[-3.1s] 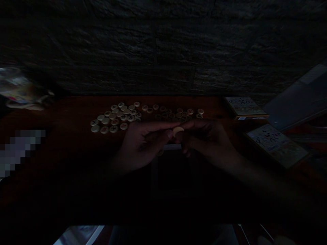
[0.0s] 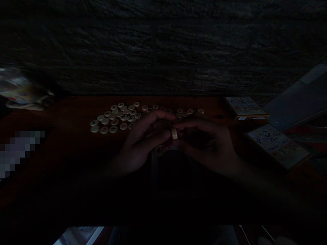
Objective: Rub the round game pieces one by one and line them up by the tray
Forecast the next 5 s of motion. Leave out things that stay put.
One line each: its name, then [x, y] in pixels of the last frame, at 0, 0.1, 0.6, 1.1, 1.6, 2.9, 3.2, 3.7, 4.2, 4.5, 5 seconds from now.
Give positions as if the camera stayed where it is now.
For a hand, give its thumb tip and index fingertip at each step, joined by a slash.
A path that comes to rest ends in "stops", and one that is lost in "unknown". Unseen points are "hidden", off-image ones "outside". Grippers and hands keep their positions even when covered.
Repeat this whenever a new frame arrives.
round wooden game piece with red character: [174, 134] [174, 135] [174, 134] [176, 136] [172, 144] hidden hidden hidden hidden hidden [168, 152]
left hand: [175, 132]/[176, 120] [177, 134]/[177, 121] [175, 132]/[178, 119] [176, 134]/[176, 121] [161, 119]/[166, 121] [163, 128]/[169, 129] [163, 128]/[169, 130] [162, 128]/[169, 129] [163, 128]/[169, 129] [162, 128]/[169, 129] [150, 112]/[157, 115]
right hand: [174, 146]/[174, 129] [174, 145]/[174, 129] [174, 146]/[172, 129] [175, 145]/[175, 134] [175, 152]/[170, 144] [177, 154]/[168, 156] [178, 154]/[165, 155] [175, 155]/[168, 157] [174, 163]/[165, 164] [173, 162]/[166, 164] [210, 102]/[206, 105]

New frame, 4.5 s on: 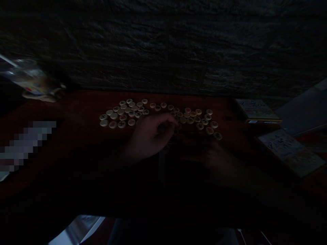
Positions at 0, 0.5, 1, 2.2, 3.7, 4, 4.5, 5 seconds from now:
round wooden game piece with red character: hidden hidden hidden hidden [175, 117] [182, 120] [186, 126] [189, 131]
left hand: [171, 126]/[178, 128] [160, 109]/[167, 113] [161, 113]/[165, 115] [170, 123]/[176, 126] [178, 118]/[178, 112] [184, 123]/[182, 114] [187, 131]/[188, 121] [189, 138]/[193, 125]
right hand: [181, 161]/[173, 162] [222, 103]/[218, 106] [221, 103]/[219, 106] [184, 134]/[173, 123] [193, 123]/[184, 123] [189, 129]/[184, 125] [187, 130]/[186, 135] [186, 133]/[189, 138]

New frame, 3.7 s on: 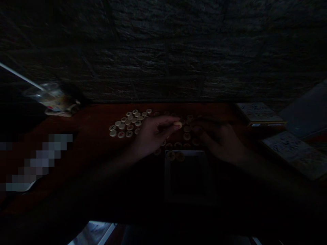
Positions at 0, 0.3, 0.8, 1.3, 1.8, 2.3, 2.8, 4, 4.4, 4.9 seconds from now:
round wooden game piece with red character: [178, 125] [184, 128] [189, 133] [192, 137] [193, 138] [193, 138] [194, 139] [189, 137] [191, 139] [191, 140]
left hand: [181, 126]/[181, 120] [186, 130]/[185, 121] [190, 138]/[190, 128] [192, 145]/[195, 132] [193, 143]/[196, 132] [192, 143]/[195, 132] [194, 146]/[195, 133] [193, 145]/[194, 134] [194, 147]/[197, 134] [191, 142]/[196, 134]
right hand: [196, 130]/[187, 130] [192, 135]/[187, 132] [190, 137]/[190, 141] [189, 140]/[193, 144] [193, 138]/[194, 144] [188, 143]/[194, 145] [192, 139]/[195, 144] [187, 148]/[192, 139] [187, 144]/[192, 142] [189, 142]/[193, 142]

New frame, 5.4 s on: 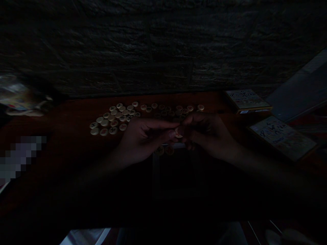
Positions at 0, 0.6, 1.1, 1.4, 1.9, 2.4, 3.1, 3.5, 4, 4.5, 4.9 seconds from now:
left hand: [177, 135]/[183, 126] [176, 134]/[183, 126] [180, 137]/[185, 124] [180, 136]/[184, 122] [179, 137]/[184, 126] [181, 139]/[186, 123] [183, 143]/[189, 124] [180, 137]/[186, 121] [179, 132]/[183, 126] [177, 142]/[191, 125] [183, 139]/[188, 126]
right hand: [175, 136]/[181, 134] [174, 138]/[182, 135] [174, 133]/[181, 135] [176, 134]/[182, 132] [175, 137]/[182, 134] [174, 138]/[181, 134] [175, 143]/[178, 133] [176, 137]/[177, 132] [172, 145]/[177, 136] [173, 140]/[180, 135] [173, 134]/[178, 136]

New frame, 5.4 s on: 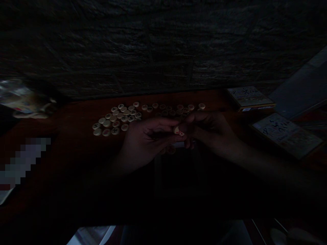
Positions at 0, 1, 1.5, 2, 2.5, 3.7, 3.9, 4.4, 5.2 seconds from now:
round wooden game piece with red character: [179, 131] [180, 128] [178, 129] [177, 127] [177, 125] hidden hidden [184, 132] [178, 125]
left hand: [185, 138]/[183, 125] [182, 136]/[186, 121] [181, 137]/[184, 120] [180, 133]/[182, 118] [174, 123]/[179, 118] [168, 116]/[172, 120] [169, 116]/[172, 120] [184, 133]/[183, 129] [181, 129]/[178, 119]
right hand: [175, 131]/[181, 134] [176, 142]/[181, 131] [177, 129]/[179, 133] [181, 126]/[181, 127] [179, 125]/[180, 124] [198, 174]/[186, 177] [187, 168]/[181, 171] [188, 133]/[180, 132] [178, 129]/[176, 120]

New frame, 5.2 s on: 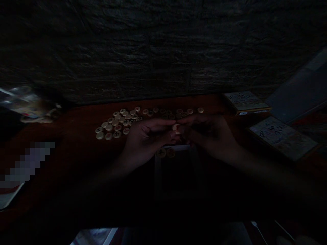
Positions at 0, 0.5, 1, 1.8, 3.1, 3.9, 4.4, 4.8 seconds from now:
left hand: [180, 133]/[177, 124] [178, 128]/[178, 119] [180, 134]/[178, 126] [182, 138]/[182, 132] [181, 138]/[183, 134] [182, 141]/[182, 134] [182, 139]/[184, 135] [182, 143]/[183, 132]
right hand: [177, 133]/[175, 125] [178, 131]/[175, 125] [178, 139]/[176, 127] [177, 144]/[175, 125] stops

